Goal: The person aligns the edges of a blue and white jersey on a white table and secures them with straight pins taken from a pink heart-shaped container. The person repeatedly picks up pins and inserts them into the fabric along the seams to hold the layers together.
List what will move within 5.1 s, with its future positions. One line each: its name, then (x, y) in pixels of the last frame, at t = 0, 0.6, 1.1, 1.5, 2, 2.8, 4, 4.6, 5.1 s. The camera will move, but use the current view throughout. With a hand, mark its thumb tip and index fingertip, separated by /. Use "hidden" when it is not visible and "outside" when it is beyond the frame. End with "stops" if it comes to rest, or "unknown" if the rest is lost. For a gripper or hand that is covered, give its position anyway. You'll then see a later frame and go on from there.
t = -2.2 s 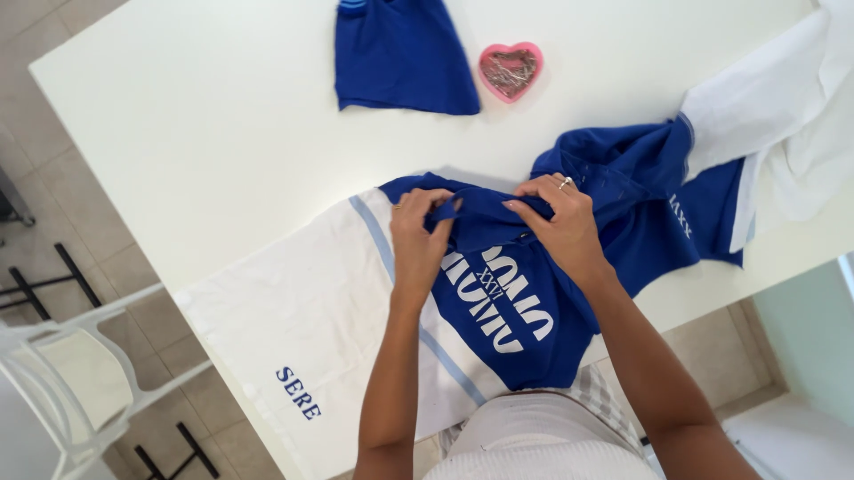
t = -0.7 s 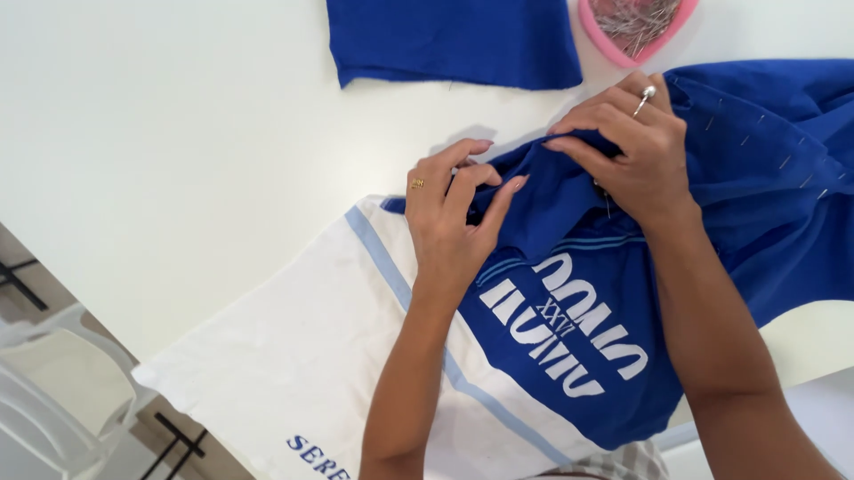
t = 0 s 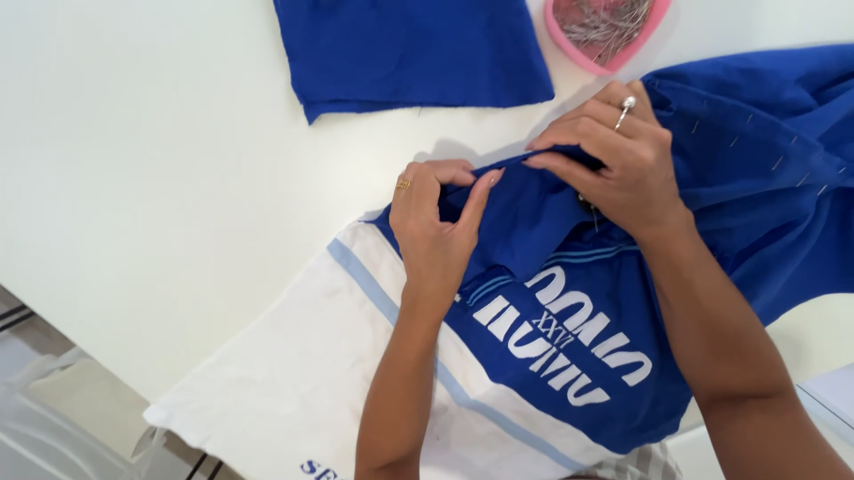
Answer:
blue and white jersey: (554, 307) (551, 316) (549, 326) (546, 330) (547, 330) (553, 329) stops
metal straight pin: hidden hidden hidden (613, 19) (629, 29) (505, 186) stops
left hand: (497, 167)/(472, 174) (497, 171)/(495, 163) (493, 170)/(491, 165) (494, 170)/(489, 162) (495, 171)/(492, 162) (494, 170)/(491, 166) (506, 167)/(510, 159) (504, 171)/(507, 170) (500, 172)/(477, 170)
right hand: (522, 149)/(538, 143) (544, 124)/(555, 123) (597, 40)/(610, 17) (618, 15)/(629, 21) (635, 17)/outside (507, 195)/(535, 183) (509, 190)/(539, 198) (504, 183)/(532, 185) (504, 183)/(546, 196)

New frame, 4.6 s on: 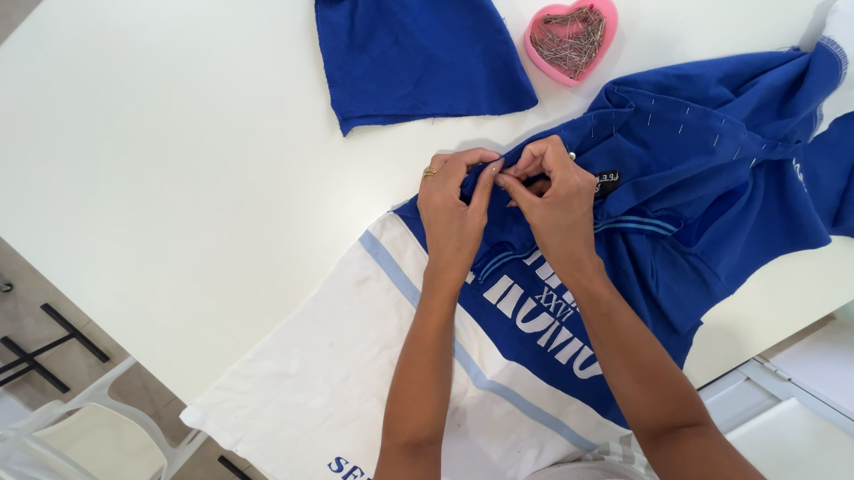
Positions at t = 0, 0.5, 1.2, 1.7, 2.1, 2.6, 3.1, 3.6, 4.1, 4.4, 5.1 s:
metal straight pin: hidden hidden hidden hidden hidden hidden hidden hidden (572, 36) (572, 43) (471, 178)
left hand: (497, 159)/(499, 158) (494, 160)/(476, 159) (475, 186)/(468, 155) (479, 188)/(456, 188) (476, 190)/(453, 185) (466, 173)/(447, 184) (463, 168)/(461, 162) (458, 171)/(458, 166) stops
right hand: (498, 173)/(520, 170) (498, 174)/(532, 179) (485, 183)/(497, 152) (489, 169)/(496, 158) (490, 169)/(496, 158) (493, 166)/(497, 157) (489, 164)/(495, 151) (564, 54)/(567, 39) (571, 45)/(584, 23) (571, 42)/(569, 20) (475, 183)/(475, 174)

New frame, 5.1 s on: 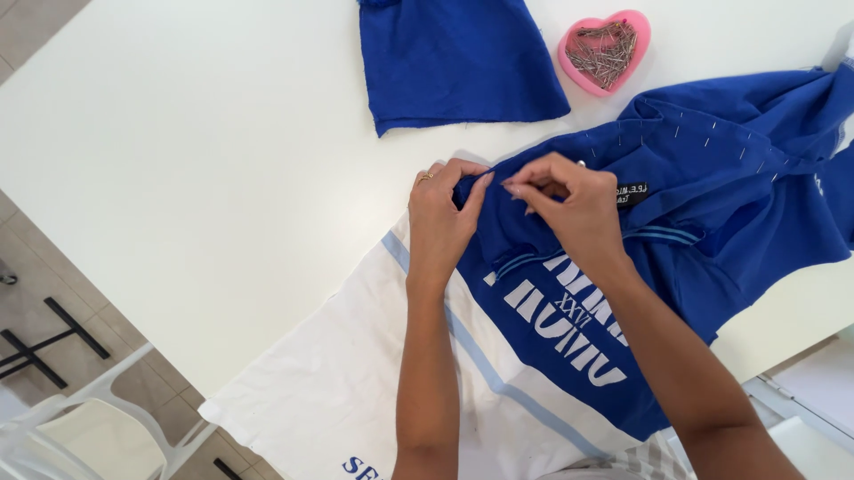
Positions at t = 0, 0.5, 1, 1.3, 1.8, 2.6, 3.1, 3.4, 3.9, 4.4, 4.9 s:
metal straight pin: (504, 183) (501, 183) (500, 189) (498, 194) (494, 197) hidden hidden hidden hidden hidden hidden
left hand: (491, 172)/(490, 172) (496, 171)/(494, 170) (502, 177)/(502, 175) (495, 170)/(488, 174) (499, 177)/(489, 161) (483, 205)/(459, 192) (465, 194)/(459, 183) (464, 199)/(454, 192) (473, 189)/(464, 188) (469, 185)/(457, 185) (466, 182)/(468, 176)
right hand: (507, 188)/(509, 178) (499, 197)/(509, 203) (500, 195)/(504, 200) (498, 200)/(503, 202) (497, 202)/(511, 202) (487, 190)/(489, 179) (479, 198)/(481, 183) (481, 191)/(482, 184) (481, 192)/(481, 179) (483, 187)/(481, 179) (480, 177)/(481, 167)

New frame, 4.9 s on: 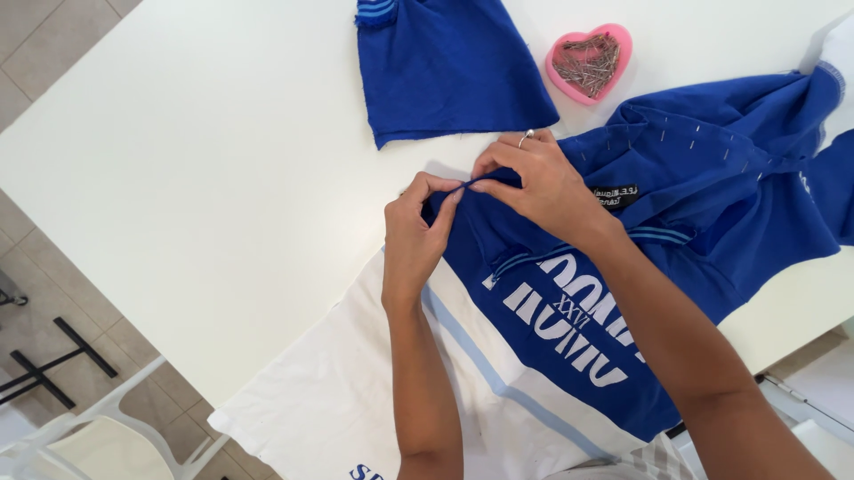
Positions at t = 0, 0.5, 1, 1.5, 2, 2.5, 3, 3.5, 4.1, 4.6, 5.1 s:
metal straight pin: hidden hidden (590, 64) (597, 71) (511, 178) (469, 204) (466, 206) (462, 206) (460, 205) hidden hidden
left hand: (460, 191)/(461, 185) (454, 191)/(458, 188) (453, 190)/(457, 188) (453, 190)/(456, 188) (454, 191)/(454, 187) (464, 190)/(464, 186) (467, 188)/(468, 185) (468, 190)/(471, 187) (463, 190)/(442, 184) (494, 187)/(480, 162) (485, 184)/(483, 152)
right hand: (474, 186)/(475, 176) (578, 80)/(593, 58) (591, 61)/(599, 58) (600, 67)/(605, 61) (523, 162)/(523, 158) (475, 211)/(471, 200) (468, 211)/(490, 191) (463, 209)/(487, 199) (464, 203)/(500, 210) (583, 63)/(588, 53) (572, 62)/(584, 59)

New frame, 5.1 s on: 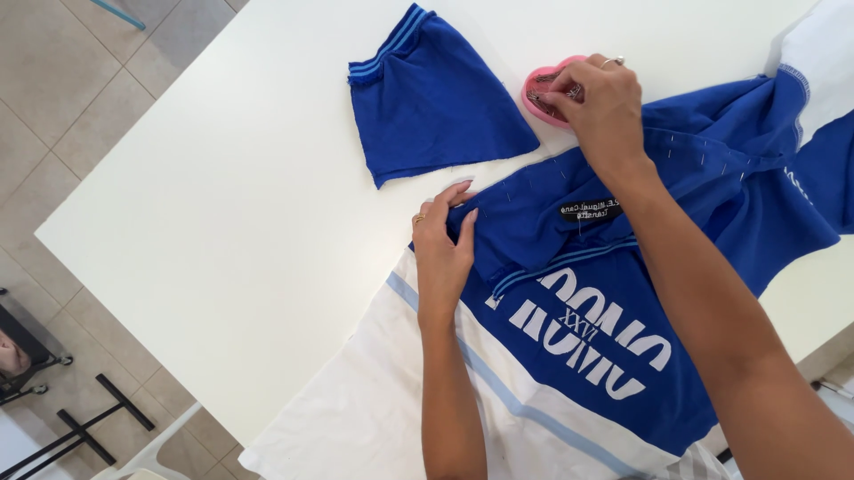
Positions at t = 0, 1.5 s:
metal straight pin: (539, 95) (468, 224)
left hand: (473, 210)/(469, 181) (464, 203)/(448, 189)
right hand: (543, 94)/(553, 90) (471, 224)/(477, 231)

